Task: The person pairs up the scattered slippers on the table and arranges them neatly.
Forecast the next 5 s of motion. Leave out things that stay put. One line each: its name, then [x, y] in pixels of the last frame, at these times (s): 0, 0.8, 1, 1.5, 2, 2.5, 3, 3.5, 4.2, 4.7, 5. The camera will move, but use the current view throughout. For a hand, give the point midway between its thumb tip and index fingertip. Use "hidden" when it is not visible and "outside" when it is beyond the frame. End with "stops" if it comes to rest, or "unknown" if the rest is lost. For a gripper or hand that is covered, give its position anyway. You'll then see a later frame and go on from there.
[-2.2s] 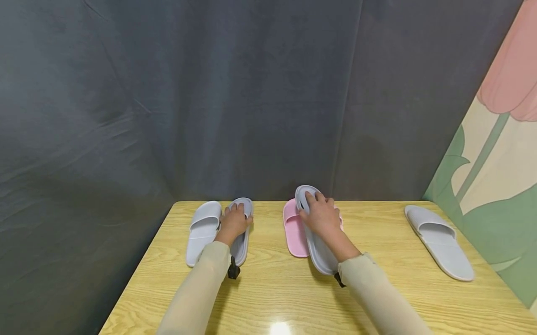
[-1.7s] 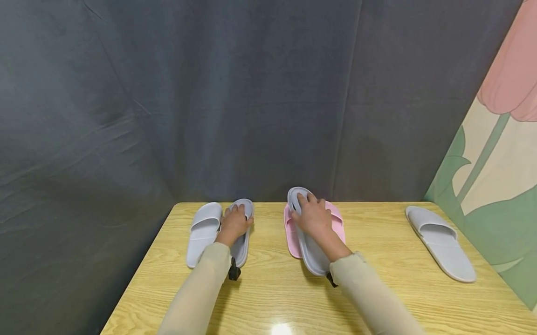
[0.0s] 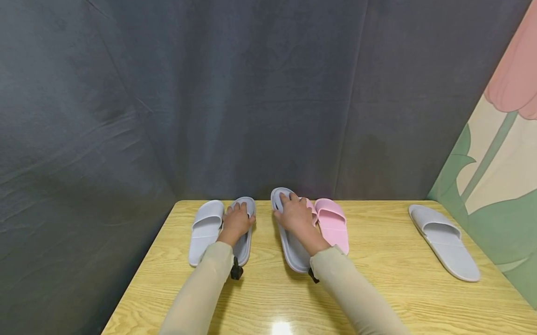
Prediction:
dark gray slipper: [291, 231] [285, 230] [282, 230] [277, 229] [275, 229] [272, 229] [270, 230] stops
right hand: [283, 202] [279, 201] [277, 202] [273, 201] [270, 201] [268, 201] [266, 203] stops

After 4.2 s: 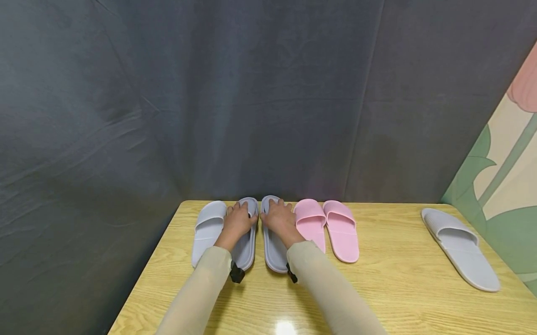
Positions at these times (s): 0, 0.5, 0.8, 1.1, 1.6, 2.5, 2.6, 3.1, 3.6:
right hand: [272, 207] [273, 207] [272, 207] [272, 206] [271, 210] [272, 206] [273, 205] [277, 203] [286, 201]

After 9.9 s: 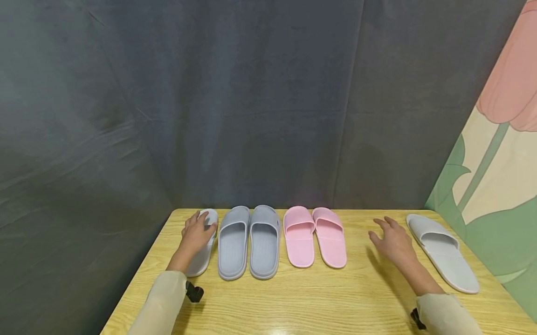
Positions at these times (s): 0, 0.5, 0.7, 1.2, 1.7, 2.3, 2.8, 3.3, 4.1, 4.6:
right hand: [379, 226] [384, 227] [387, 227] [391, 229] [397, 228] [407, 227] [413, 227] [417, 225] [421, 221] [421, 221]

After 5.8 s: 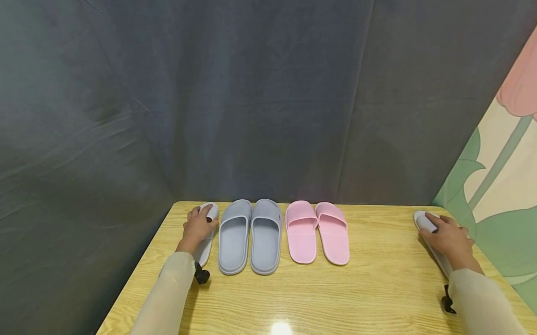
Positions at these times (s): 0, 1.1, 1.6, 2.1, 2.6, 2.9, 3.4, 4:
white slipper: [201, 235] [194, 234] [196, 235] [197, 240] [198, 243] [201, 246] [205, 251] [215, 254]
white slipper: [445, 250] [433, 248] [429, 249] [425, 253] [422, 256] [418, 259] [410, 262] [397, 262]
left hand: [220, 211] [212, 208] [214, 206] [216, 209] [217, 211] [220, 214] [223, 218] [234, 220]
right hand: [431, 219] [420, 213] [416, 213] [411, 216] [408, 218] [406, 220] [399, 222] [385, 224]

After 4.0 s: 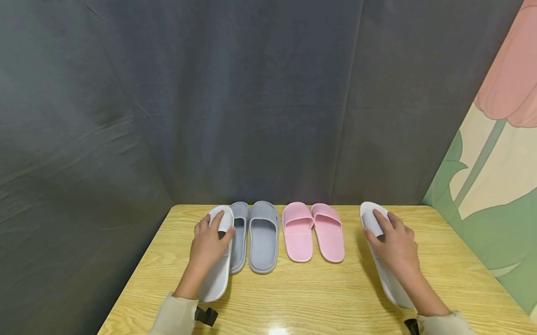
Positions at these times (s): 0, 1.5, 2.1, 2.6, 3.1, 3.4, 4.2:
white slipper: [216, 253] [246, 254] [255, 254] [264, 255] [272, 257] [277, 256] [289, 255]
white slipper: [388, 256] [357, 255] [352, 254] [348, 255] [346, 256] stops
left hand: [233, 220] [263, 220] [272, 220] [281, 222] [290, 223] [296, 222] [307, 221]
right hand: [377, 220] [347, 224] [341, 224] [338, 225] stops

